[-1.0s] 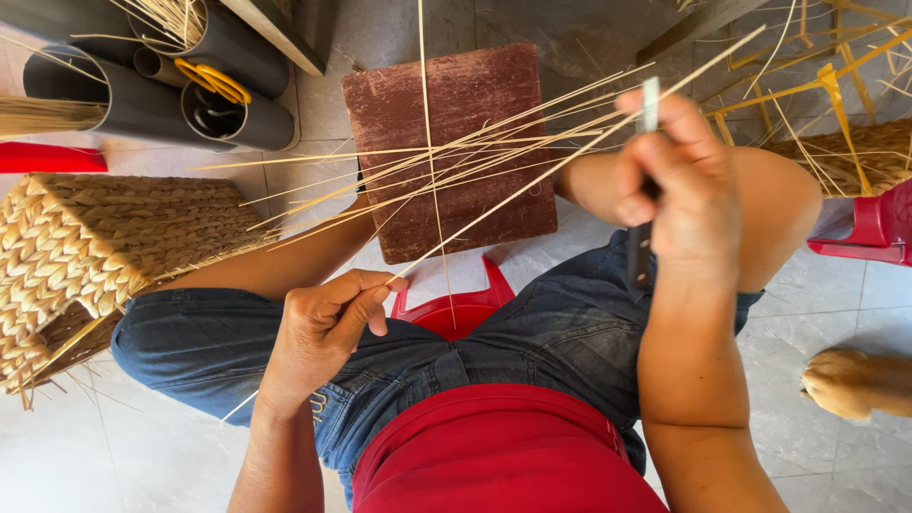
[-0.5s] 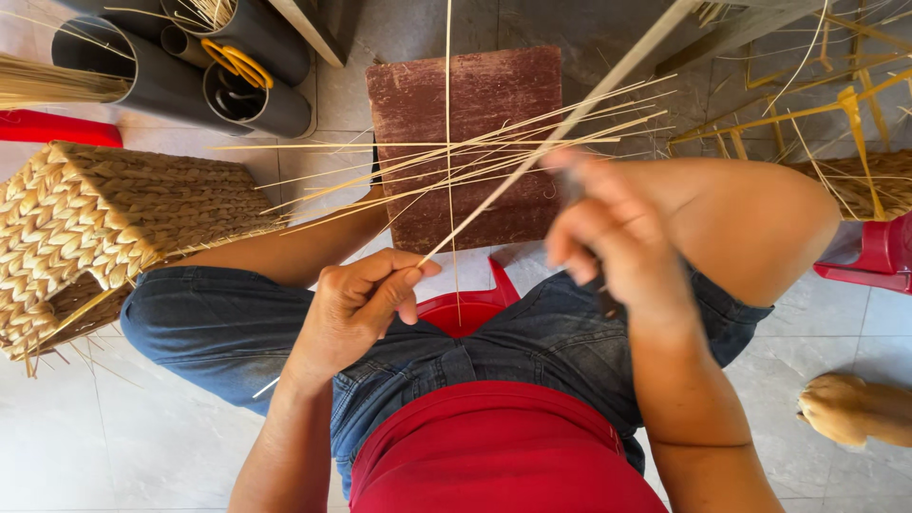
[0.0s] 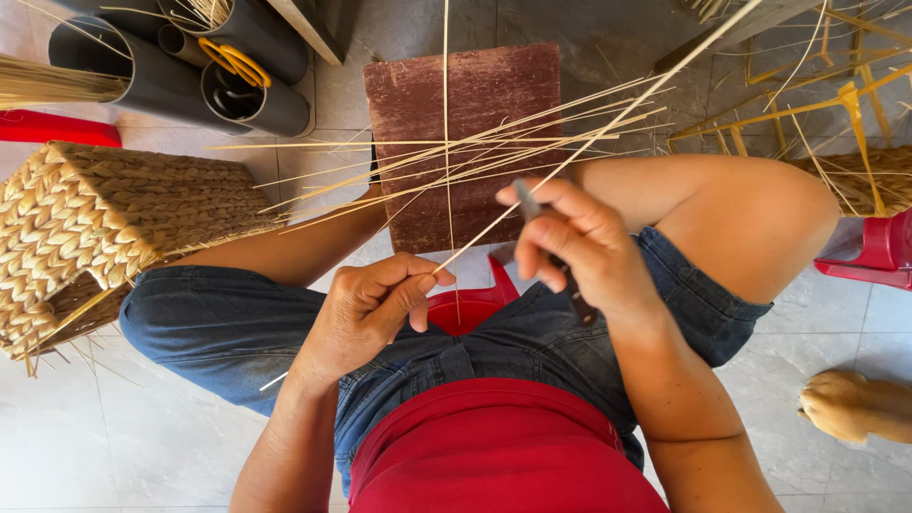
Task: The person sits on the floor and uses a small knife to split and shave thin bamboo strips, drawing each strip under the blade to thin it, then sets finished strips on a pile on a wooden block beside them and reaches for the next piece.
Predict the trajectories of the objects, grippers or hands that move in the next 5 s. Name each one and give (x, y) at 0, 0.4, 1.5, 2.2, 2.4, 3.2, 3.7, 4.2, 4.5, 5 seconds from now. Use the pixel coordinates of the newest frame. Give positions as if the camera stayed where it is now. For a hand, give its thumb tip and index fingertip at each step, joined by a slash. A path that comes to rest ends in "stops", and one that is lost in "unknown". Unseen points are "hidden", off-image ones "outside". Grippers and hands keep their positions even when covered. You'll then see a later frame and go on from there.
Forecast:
small black-handled knife: (553, 252) (653, 213) (591, 240) (583, 222) (529, 223) (518, 264) (512, 282) stops
long thin bamboo strip: (492, 225) (483, 213) (478, 215) (478, 239) (452, 253) hidden hidden hidden hidden hidden
thin bamboo strip: hidden hidden hidden hidden hidden (419, 182) (419, 182) (407, 195) (382, 226) (356, 243)
left hand: (427, 277)/(447, 282) (419, 274)/(439, 278) (421, 269)/(429, 259) (426, 273)/(430, 257) (416, 275)/(424, 253) (404, 182)/(401, 178) (426, 176)/(415, 174) (408, 194)/(402, 191) (378, 226)/(375, 220) (324, 259)/(320, 255)
right hand: (539, 222)/(513, 200) (651, 188)/(684, 107) (598, 214)/(619, 137) (567, 208)/(575, 163) (520, 224)/(528, 209) unknown

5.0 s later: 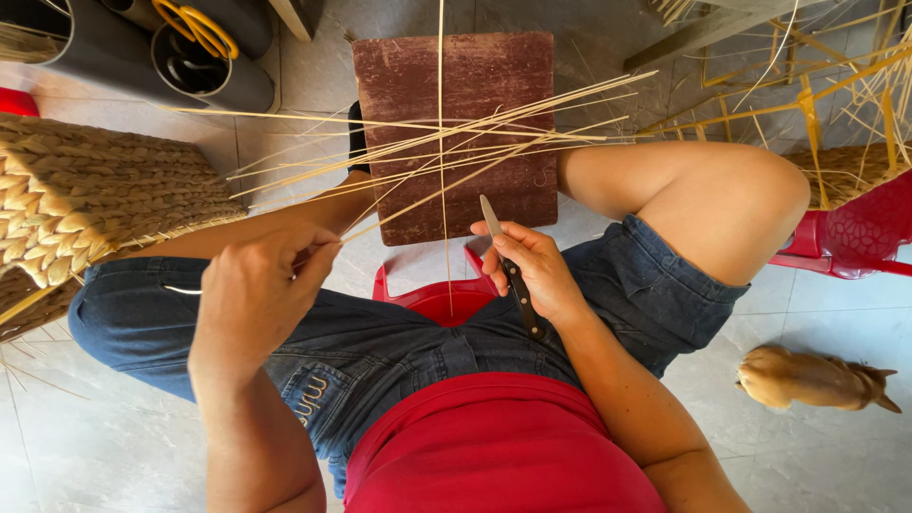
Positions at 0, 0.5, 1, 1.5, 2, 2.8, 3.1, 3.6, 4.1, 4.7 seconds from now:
small black-handled knife: (509, 266) (502, 289) (506, 266) (504, 270) (555, 244) (616, 233) (511, 279) (599, 236) (720, 194) (588, 235)
thin bamboo strip: (368, 228) (394, 229) (466, 230) (470, 237) (456, 246) (451, 242) (465, 247) (465, 261) (441, 253) (450, 261)
left hand: (333, 245)/(326, 241) (341, 257)/(338, 249) (376, 281)/(377, 267) (421, 275)/(424, 261) (410, 277)/(410, 261) (406, 286)/(413, 274) (426, 284)/(435, 278) (407, 299)/(415, 296) (387, 297)/(398, 295) (394, 300)/(403, 297)
right hand: (498, 238)/(476, 230) (488, 269)/(461, 228) (492, 244)/(468, 216) (491, 252)/(468, 226) (547, 216)/(528, 188) (619, 213)/(603, 170) (494, 260)/(475, 228) (596, 211)/(572, 178) (727, 163)/(712, 123) (584, 207)/(556, 179)

